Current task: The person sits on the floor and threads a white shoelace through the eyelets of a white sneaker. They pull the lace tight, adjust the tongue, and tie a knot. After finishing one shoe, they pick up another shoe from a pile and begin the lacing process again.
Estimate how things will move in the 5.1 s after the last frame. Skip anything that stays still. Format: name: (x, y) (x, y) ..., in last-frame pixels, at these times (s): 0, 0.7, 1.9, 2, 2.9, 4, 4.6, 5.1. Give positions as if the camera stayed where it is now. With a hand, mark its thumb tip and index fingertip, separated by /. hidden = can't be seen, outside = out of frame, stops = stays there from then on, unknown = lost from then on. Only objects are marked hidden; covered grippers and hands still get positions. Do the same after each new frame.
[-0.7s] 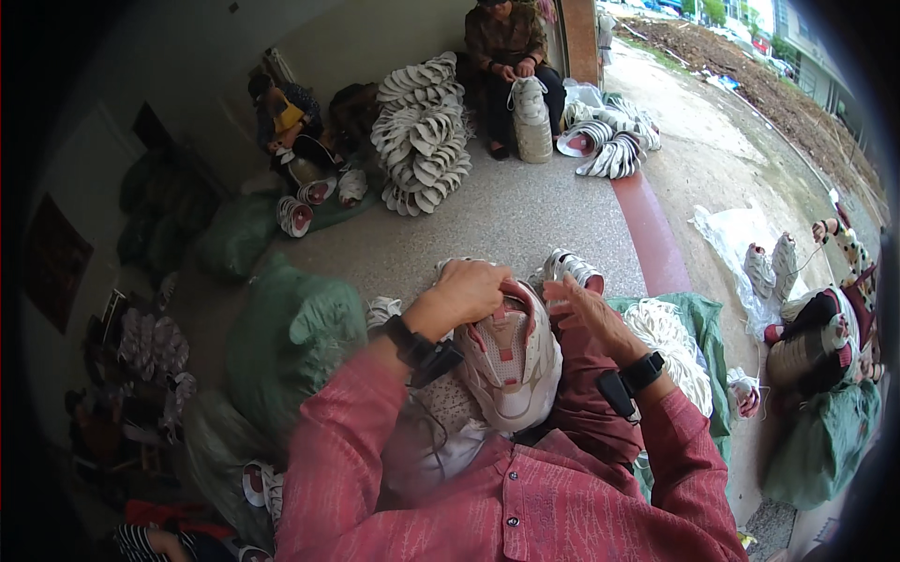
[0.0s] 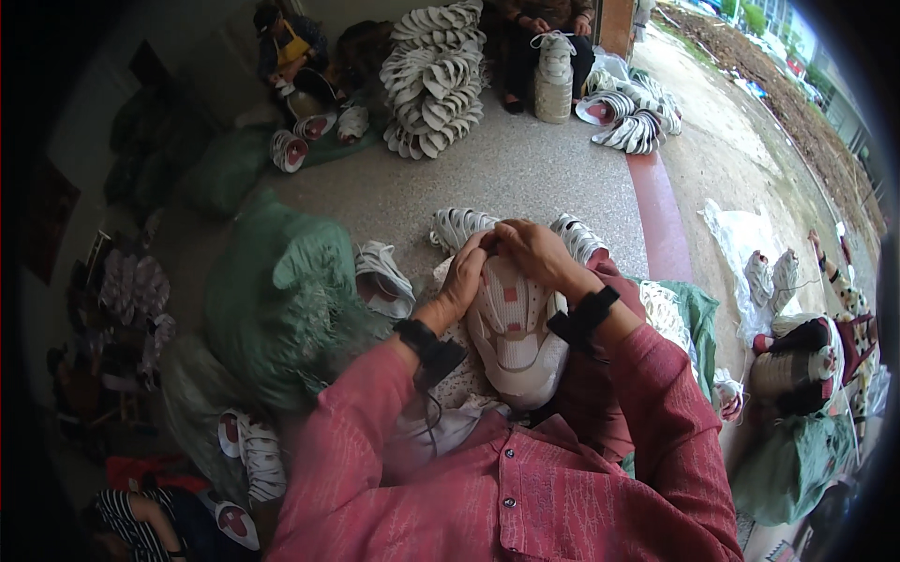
white and pink sneaker: (515, 326) (517, 338) (506, 333) (505, 332) (491, 329) (516, 330) stops
white flat shoelace: hidden hidden hidden hidden hidden (792, 297) (508, 359) (474, 385)
left hand: (480, 246)/(498, 234) (496, 272)/(511, 250) (518, 295)/(520, 268) (519, 299)/(520, 267) (523, 303)/(515, 264) (549, 345)/(555, 278) (330, 405)/(351, 428) (207, 363)/(213, 365)
right hand: (501, 237)/(498, 235) (524, 283)/(524, 246) (688, 341)/(680, 338) (692, 356)/(685, 354) (650, 403)/(648, 397) (855, 207)/(836, 193) (712, 292)/(705, 293) (743, 355)/(744, 357)

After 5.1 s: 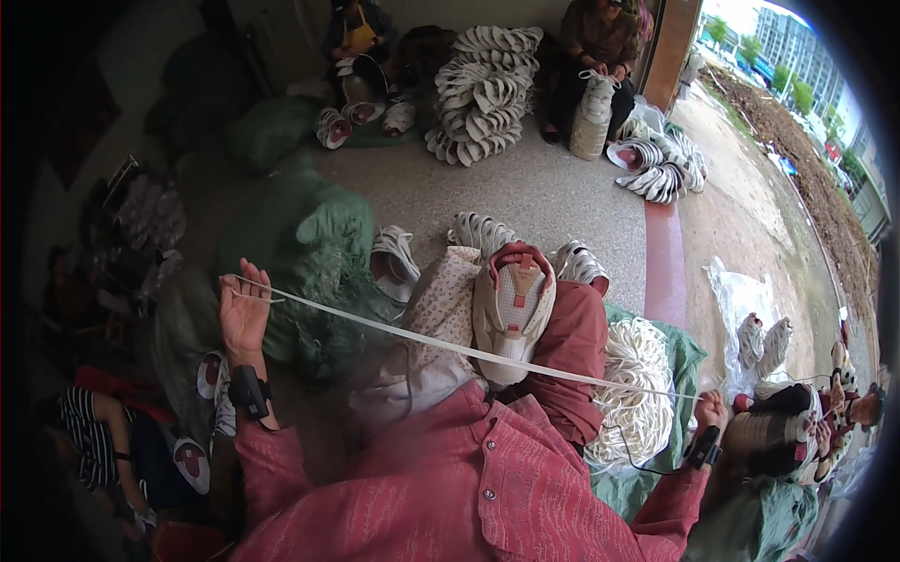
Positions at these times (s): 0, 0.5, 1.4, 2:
white flat shoelace: (464, 351) (461, 392) (484, 367) (499, 351)
left hand: (223, 277)/(230, 278) (216, 258)/(228, 253) (525, 247)/(524, 244) (517, 241)/(523, 249)
right hand: (720, 396)/(720, 399) (748, 452)/(744, 458) (549, 243)/(540, 248) (550, 246)/(541, 251)

